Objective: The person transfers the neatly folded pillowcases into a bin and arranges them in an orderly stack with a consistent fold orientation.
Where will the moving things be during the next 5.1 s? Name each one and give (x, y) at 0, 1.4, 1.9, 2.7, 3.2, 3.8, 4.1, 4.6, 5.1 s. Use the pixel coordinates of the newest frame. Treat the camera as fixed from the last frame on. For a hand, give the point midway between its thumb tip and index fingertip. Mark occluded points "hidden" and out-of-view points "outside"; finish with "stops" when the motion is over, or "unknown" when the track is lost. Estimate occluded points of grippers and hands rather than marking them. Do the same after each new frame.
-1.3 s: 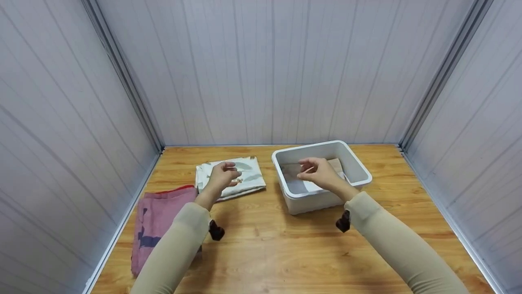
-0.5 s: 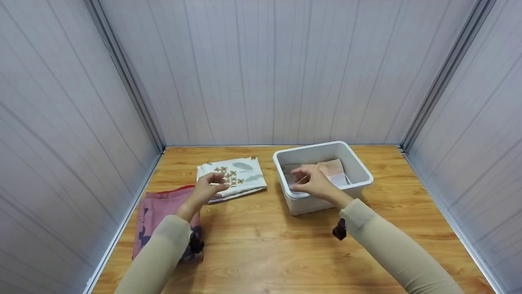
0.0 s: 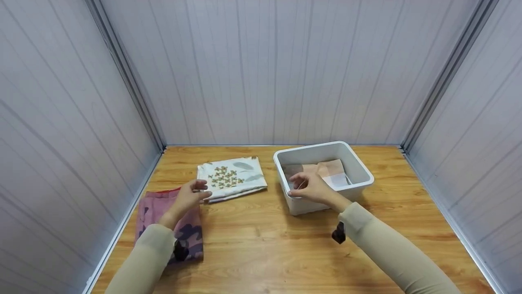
pink folded pillowcase with dark blue pattern: (175, 229) (175, 229) (175, 229) (175, 229) (175, 229) (173, 227) (176, 229) (184, 233) (185, 233)
left hand: (207, 187) (164, 199) (173, 210) (179, 213) (160, 205) (153, 209) (156, 215) (164, 219) (162, 196)
right hand: (286, 187) (285, 190) (285, 190) (285, 189) (285, 190) (285, 190) (285, 190) (283, 187) (252, 205)

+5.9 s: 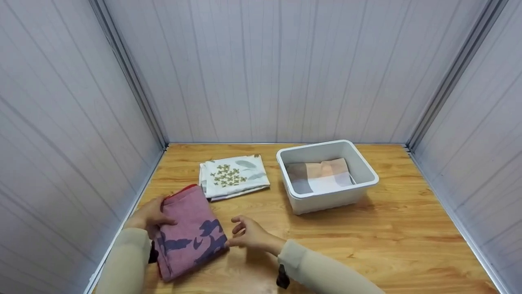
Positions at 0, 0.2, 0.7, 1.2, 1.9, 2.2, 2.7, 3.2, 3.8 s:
pink folded pillowcase with dark blue pattern: (188, 231) (188, 231) (188, 231) (189, 236) (206, 234) (218, 234) (234, 236) (246, 232) (258, 218)
left hand: (173, 207) (172, 208) (172, 208) (176, 211) (195, 195) (213, 195) (219, 204) (216, 204) (226, 194)
right hand: (226, 231) (222, 234) (214, 238) (213, 248) (236, 229) (247, 223) (264, 220) (276, 212) (292, 201)

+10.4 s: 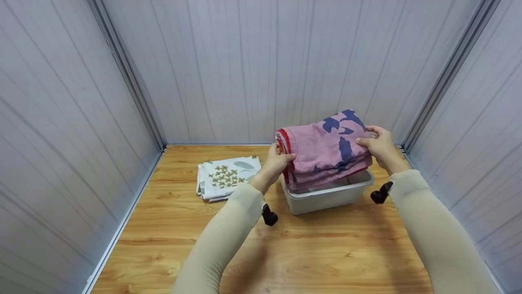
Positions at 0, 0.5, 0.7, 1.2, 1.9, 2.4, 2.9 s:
pink folded pillowcase with dark blue pattern: (324, 152) (326, 157) (327, 161) (325, 164) (323, 168) stops
left hand: (289, 149) (291, 156) (294, 161) (294, 165) (296, 170) (294, 167) (299, 170)
right hand: (355, 133) (355, 142) (354, 146) (353, 152) (350, 158) (349, 156) (346, 161)

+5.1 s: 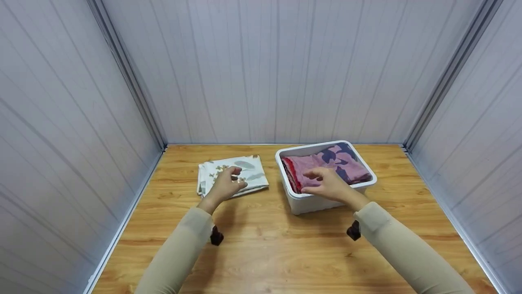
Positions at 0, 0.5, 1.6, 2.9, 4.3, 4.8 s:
white folded pillowcase with floral print: (232, 176) (232, 176) (232, 175) (231, 185) (231, 207) (231, 207)
left hand: (242, 175) (230, 183) (220, 189) (214, 197) (211, 207) (198, 198)
right hand: (300, 181) (298, 189) (297, 191) (296, 189) (259, 205) (259, 204)

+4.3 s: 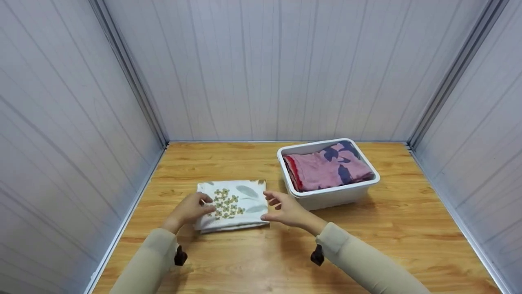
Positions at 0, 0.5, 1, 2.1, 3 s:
white folded pillowcase with floral print: (232, 205) (232, 205) (232, 205) (230, 204) (227, 182)
left hand: (212, 205) (199, 196) (198, 195) (203, 193) (199, 169)
right hand: (260, 203) (260, 202) (261, 201) (255, 201) (253, 179)

